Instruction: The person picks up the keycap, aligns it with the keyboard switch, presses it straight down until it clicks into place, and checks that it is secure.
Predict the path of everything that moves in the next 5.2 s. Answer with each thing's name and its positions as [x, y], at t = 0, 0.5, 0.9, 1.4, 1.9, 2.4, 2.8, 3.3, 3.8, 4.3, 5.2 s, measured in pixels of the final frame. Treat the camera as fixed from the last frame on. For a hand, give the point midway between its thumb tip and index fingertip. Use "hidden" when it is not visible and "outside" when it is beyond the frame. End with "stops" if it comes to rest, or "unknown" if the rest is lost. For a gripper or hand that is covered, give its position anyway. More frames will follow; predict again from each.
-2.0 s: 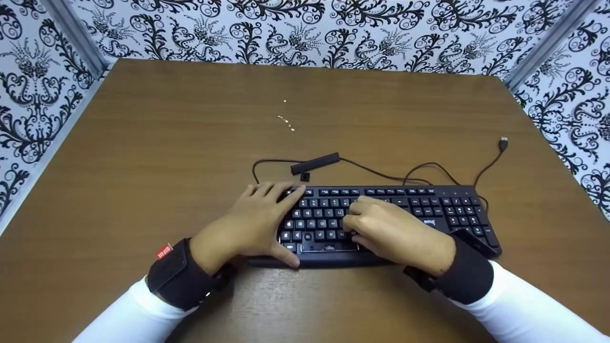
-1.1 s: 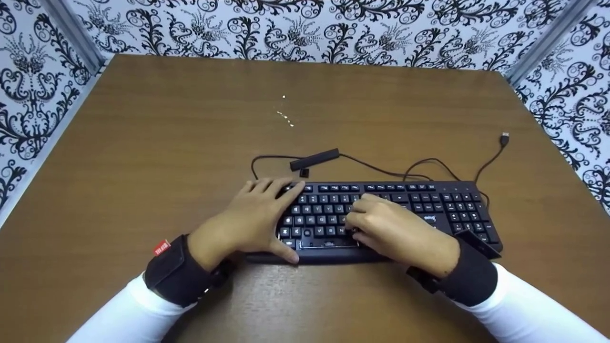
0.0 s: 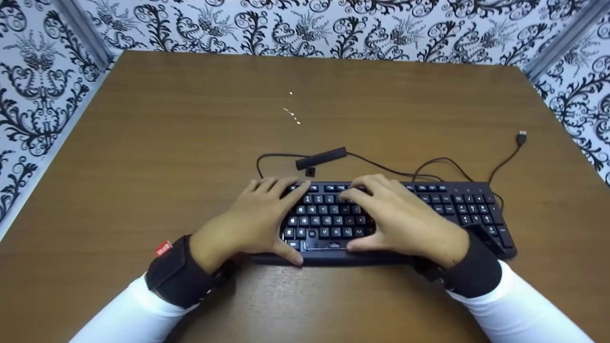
small black keycap: [310, 172] [310, 172] hidden hidden hidden [329, 182] [314, 198] [307, 207] [309, 208] [310, 220] [313, 231]
left hand: [309, 223] [314, 214] [320, 177] [316, 177] [326, 174] [331, 187] [325, 207] [313, 213] [318, 213] [320, 224] [321, 237]

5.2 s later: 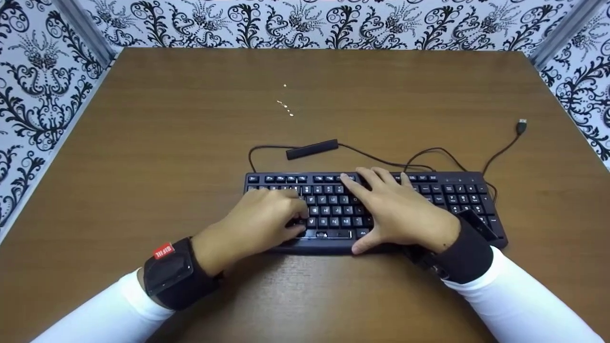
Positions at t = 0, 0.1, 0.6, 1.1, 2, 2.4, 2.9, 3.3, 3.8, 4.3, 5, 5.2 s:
long black spacebar keycap: [313, 150] [313, 150] [313, 150] [313, 150] [313, 150] [313, 150] [324, 147] [325, 148] [324, 148] [315, 167] [332, 230] [332, 232]
left hand: [307, 227] [306, 226] [305, 225] [303, 228] [302, 228] [320, 178] [320, 148] [316, 153] [313, 148] [307, 172] [326, 232] [326, 233]

